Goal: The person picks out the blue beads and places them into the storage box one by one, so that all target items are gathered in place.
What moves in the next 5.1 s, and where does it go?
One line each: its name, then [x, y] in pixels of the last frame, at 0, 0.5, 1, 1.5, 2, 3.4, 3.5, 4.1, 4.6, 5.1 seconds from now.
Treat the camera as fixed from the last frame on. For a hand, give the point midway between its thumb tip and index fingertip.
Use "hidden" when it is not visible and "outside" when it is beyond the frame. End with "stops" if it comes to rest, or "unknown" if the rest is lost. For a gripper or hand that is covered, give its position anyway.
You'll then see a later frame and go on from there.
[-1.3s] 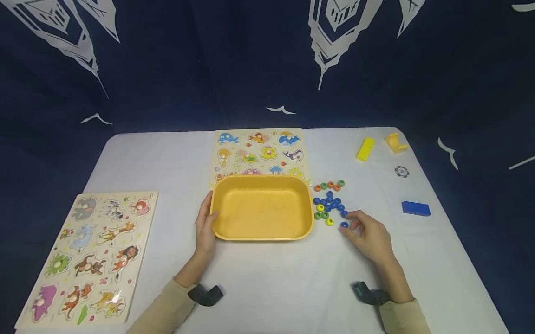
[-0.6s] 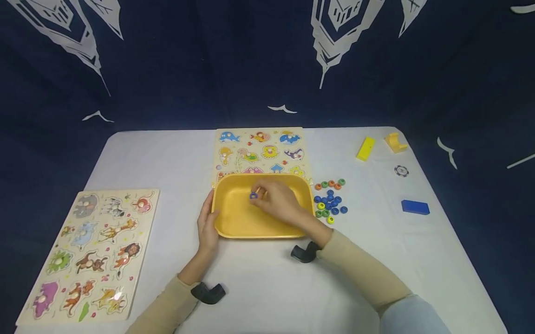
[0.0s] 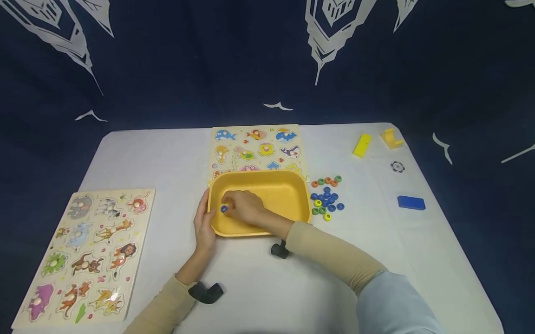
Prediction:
blue bead: [340, 206] [340, 206] [340, 206] [337, 196] [247, 193] [228, 205] stops
blue bead: [334, 196] [334, 196] [334, 196] [334, 196] [334, 196] [334, 196] [334, 196] [338, 192] [270, 180] [236, 201]
right hand: [229, 207] [301, 193] [347, 201] [339, 195] [252, 193] [339, 187] [344, 189] [342, 190] [275, 180] [241, 202]

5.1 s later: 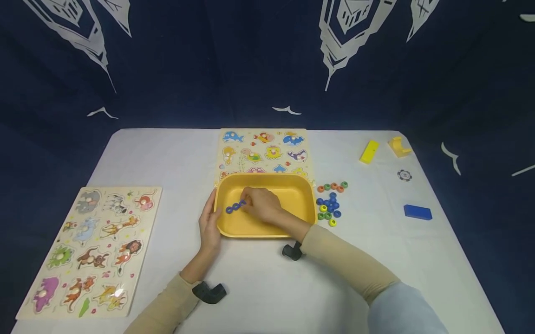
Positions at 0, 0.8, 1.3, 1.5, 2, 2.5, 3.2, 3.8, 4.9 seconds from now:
blue bead: [337, 213] [337, 213] [337, 213] [337, 212] [307, 187] [247, 202] [241, 206] stops
blue bead: [336, 205] [336, 205] [336, 205] [336, 205] [336, 205] [336, 205] [336, 205] [336, 204] [258, 194]
right hand: [248, 203] [304, 197] [345, 210] [344, 214] [314, 190] [254, 204] [272, 195] [340, 204] [264, 195]

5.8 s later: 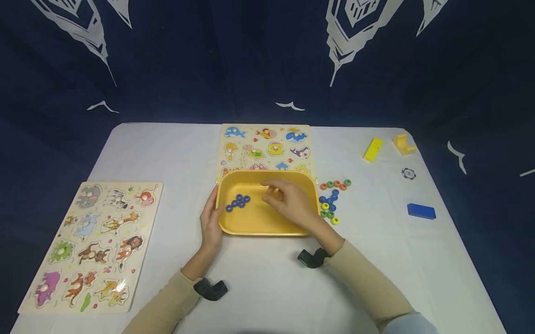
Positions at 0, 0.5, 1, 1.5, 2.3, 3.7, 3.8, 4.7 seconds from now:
blue bead: [333, 208] [333, 208] [333, 206] [327, 189] [249, 203] stops
blue bead: [334, 198] [334, 198] [334, 198] [334, 198] [334, 198] [334, 197] [335, 198] [255, 193]
right hand: [269, 191] [337, 196] [338, 208] [330, 190] [254, 204] [340, 198] [341, 197] [260, 193]

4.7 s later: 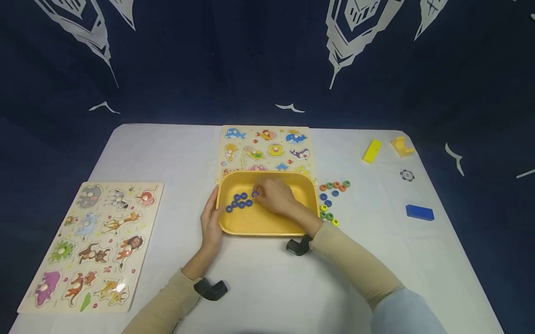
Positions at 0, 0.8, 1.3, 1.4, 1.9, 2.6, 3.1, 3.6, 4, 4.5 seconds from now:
blue bead: [335, 193] [335, 193] [335, 193] [335, 193] [313, 181] [255, 198] stops
blue bead: [329, 203] [329, 203] [329, 203] [329, 203] [329, 203] [329, 203] [329, 203] [329, 203] [329, 202] [314, 185]
right hand: [260, 194] [314, 184] [342, 191] [341, 192] [317, 182] [261, 200] [288, 195] [337, 198] [335, 204] [320, 187]

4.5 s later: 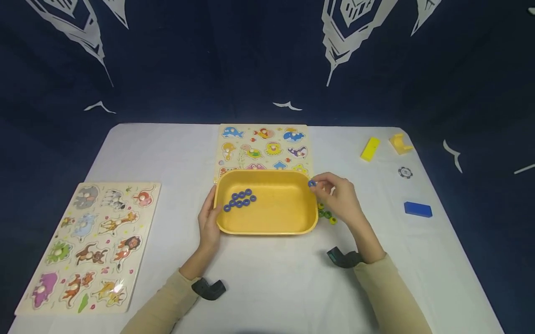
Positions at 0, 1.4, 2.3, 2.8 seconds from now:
blue bead: [312, 184] [245, 207] stops
blue bead: hidden hidden [322, 194] [288, 187]
right hand: [317, 186] [295, 194] [328, 195] [294, 188]

